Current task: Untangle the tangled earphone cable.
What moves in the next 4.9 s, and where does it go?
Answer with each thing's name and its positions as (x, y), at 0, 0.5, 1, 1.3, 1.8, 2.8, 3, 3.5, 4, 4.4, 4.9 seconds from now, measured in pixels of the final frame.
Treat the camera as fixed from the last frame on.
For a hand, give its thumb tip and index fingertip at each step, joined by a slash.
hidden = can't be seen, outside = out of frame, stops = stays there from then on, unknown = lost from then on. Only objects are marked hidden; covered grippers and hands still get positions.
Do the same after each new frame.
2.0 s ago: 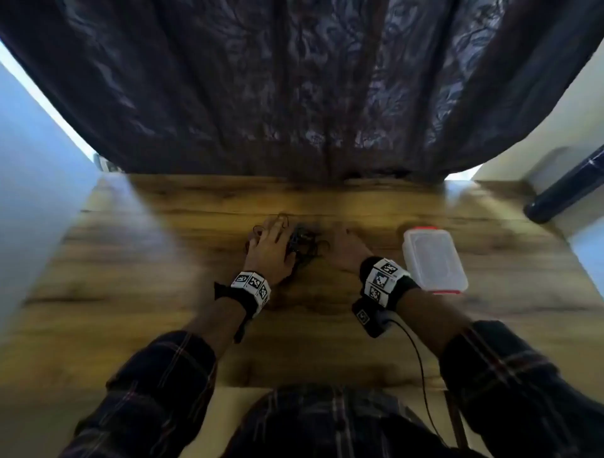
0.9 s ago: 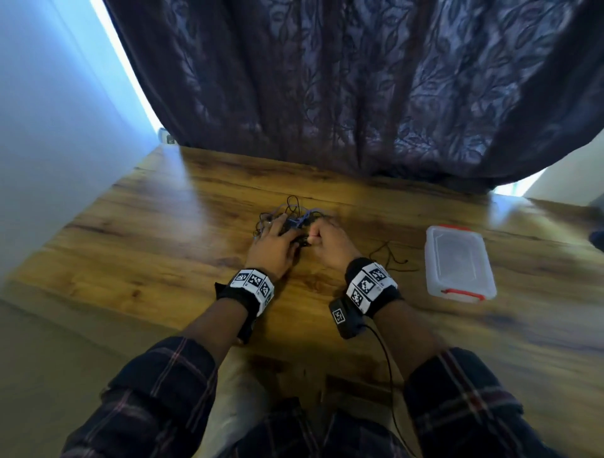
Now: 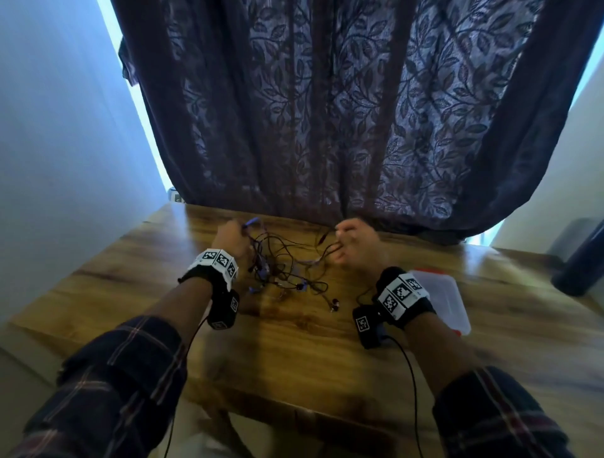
black earphones with yellow earbuds: (288, 264) (288, 272) (292, 260) (287, 256) (295, 246) (300, 209) (311, 237) (280, 277) (273, 261) (288, 250) (305, 241)
blue earphones: (262, 255) (273, 254) (272, 197) (289, 197) (275, 209) (282, 166) (290, 170) (291, 184) (284, 222) stops
black earphones with silver remote: (300, 276) (289, 291) (287, 274) (286, 263) (288, 261) (280, 242) stops
left hand: (246, 233)/(245, 233) (288, 222)/(289, 224) (278, 239)/(274, 237) (276, 212)/(272, 227) (300, 205)/(286, 205) (284, 214)/(277, 214) (270, 214)/(264, 216) (258, 220)/(254, 220) (270, 190)/(265, 188) (272, 185)/(271, 180) (285, 187)/(294, 197)
right hand: (342, 232)/(338, 230) (293, 220)/(293, 215) (307, 155)/(303, 160) (326, 166)/(321, 167) (294, 199)/(296, 202) (326, 153)/(319, 161) (340, 158)/(334, 160) (344, 183)/(336, 187) (275, 198)/(286, 193) (301, 181)/(292, 181) (295, 192)/(289, 189)

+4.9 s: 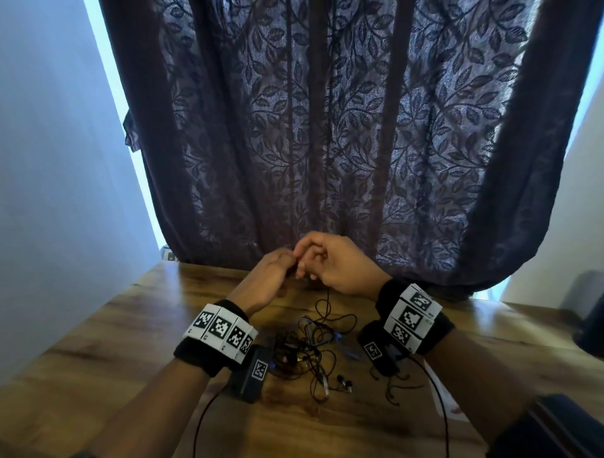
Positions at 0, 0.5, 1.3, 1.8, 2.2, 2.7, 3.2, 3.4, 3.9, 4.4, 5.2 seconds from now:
black earphones with yellow earbuds: (316, 316) (289, 255) (282, 264) (284, 261) (273, 267) (273, 252) (287, 286) (295, 303) (269, 320) (206, 325) (286, 342)
left hand: (291, 256)/(302, 267) (287, 246)/(303, 244) (284, 254)/(296, 240) (278, 265)/(300, 261) (268, 268)/(281, 259) (269, 245)/(281, 232) (280, 283)/(295, 294) (294, 302)/(309, 305) (271, 325)/(283, 308) (213, 329)/(212, 302) (276, 344)/(295, 323)
right hand: (303, 262)/(296, 259) (308, 250)/(299, 247) (286, 287)/(280, 298) (300, 249)/(293, 252) (285, 279)/(277, 283) (280, 295)/(274, 301) (301, 275)/(297, 265) (308, 281)/(301, 275) (285, 380)/(272, 379) (324, 358)/(319, 367) (300, 262)/(294, 264)

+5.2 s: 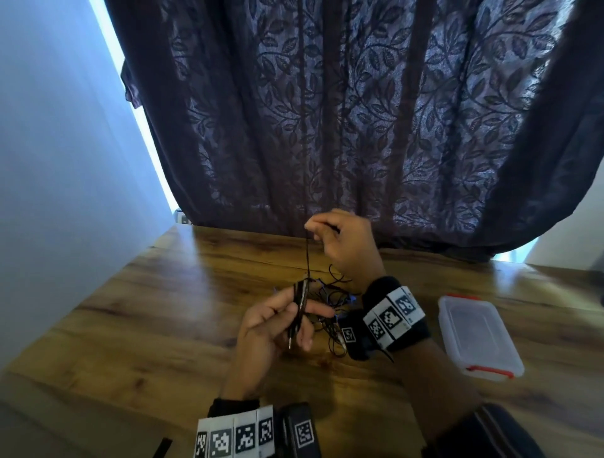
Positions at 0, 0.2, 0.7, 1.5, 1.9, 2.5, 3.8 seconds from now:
black earphones with yellow earbuds: (300, 302) (276, 266) (283, 265) (301, 293) (305, 305) (306, 299) (296, 250)
left hand: (290, 304)/(310, 283) (272, 273)/(283, 249) (284, 277)/(299, 265) (297, 300)/(307, 318) (303, 310)/(316, 320) (301, 294)/(299, 295) (305, 255)/(309, 246)
right hand: (314, 222)/(308, 224) (293, 270)/(283, 277) (304, 287)/(293, 285) (305, 295)/(290, 286) (308, 306)/(302, 298) (313, 291)/(308, 286) (309, 237)/(310, 238)

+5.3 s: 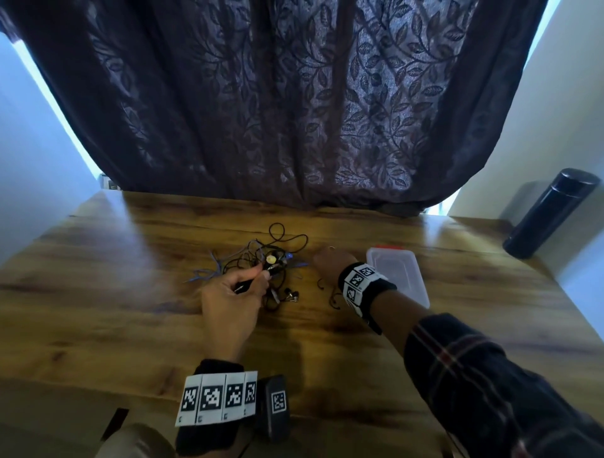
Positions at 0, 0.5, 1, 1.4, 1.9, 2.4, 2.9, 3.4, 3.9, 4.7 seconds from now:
black earphones with yellow earbuds: (258, 276) (245, 260) (239, 250) (222, 260) (210, 276) (197, 281) (196, 281) (205, 278) (207, 278) (211, 282)
left hand: (264, 272)/(262, 266) (258, 266)/(256, 258) (245, 264)/(241, 255) (230, 274)/(223, 272) (220, 280)/(216, 272) (218, 277)/(215, 270) (222, 275)/(218, 264) (223, 273)/(219, 263) (225, 271)/(221, 261) (239, 270)/(240, 260)
right hand: (326, 262)/(321, 261) (318, 244)/(319, 248) (258, 253)/(251, 243) (238, 271)/(226, 259) (233, 284)/(234, 269) (226, 283)/(232, 266) (233, 272)/(231, 265) (234, 283)/(237, 284) (238, 281)/(241, 287) (239, 271)/(236, 258)

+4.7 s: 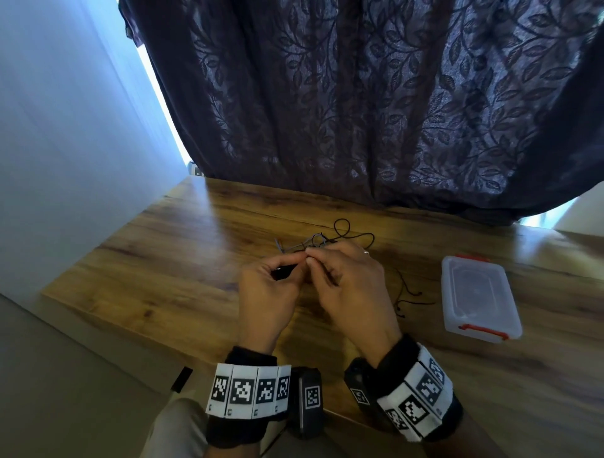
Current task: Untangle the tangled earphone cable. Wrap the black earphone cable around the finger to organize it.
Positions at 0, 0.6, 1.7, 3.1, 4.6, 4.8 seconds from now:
black earphones with yellow earbuds: (286, 270) (322, 258) (270, 275) (262, 285) stops
blue earphones: (280, 246) (280, 246) (280, 246) (327, 252) (343, 262) (336, 276)
left hand: (307, 262)/(310, 252) (330, 262)/(337, 256) (268, 281)/(259, 284) (323, 263)/(321, 270) (301, 253)/(304, 256) (335, 221)/(338, 221)
right hand: (308, 263)/(306, 250) (350, 258)/(343, 251) (434, 308)/(474, 295) (364, 245)/(372, 245) (393, 232)/(392, 230) (344, 239)/(343, 224)

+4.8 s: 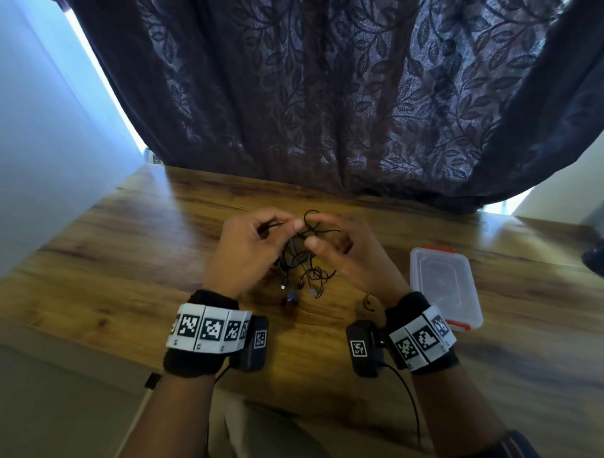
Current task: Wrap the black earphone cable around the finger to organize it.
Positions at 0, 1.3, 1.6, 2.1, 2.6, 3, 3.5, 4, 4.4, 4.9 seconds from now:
black earphones with silver remote: (302, 250) (295, 246) (300, 247) (317, 196) (338, 224) (313, 248) (344, 174) (321, 234) (325, 241) (321, 227)
left hand: (298, 223)/(302, 223) (298, 217)/(304, 209) (291, 216)/(297, 207) (283, 236)/(293, 246) (298, 246)/(291, 234) (303, 215)/(308, 215) (304, 249)/(300, 260) (309, 215)/(314, 235) (315, 213)/(313, 223) (280, 277)/(283, 297)
right hand: (310, 240)/(309, 223) (309, 216)/(306, 220) (295, 232)/(306, 220) (364, 142)/(368, 139) (341, 150)/(331, 142) (299, 229)/(297, 210) (408, 106)/(384, 126) (322, 208)/(308, 205) (317, 216)/(312, 223) (347, 191)/(341, 204)

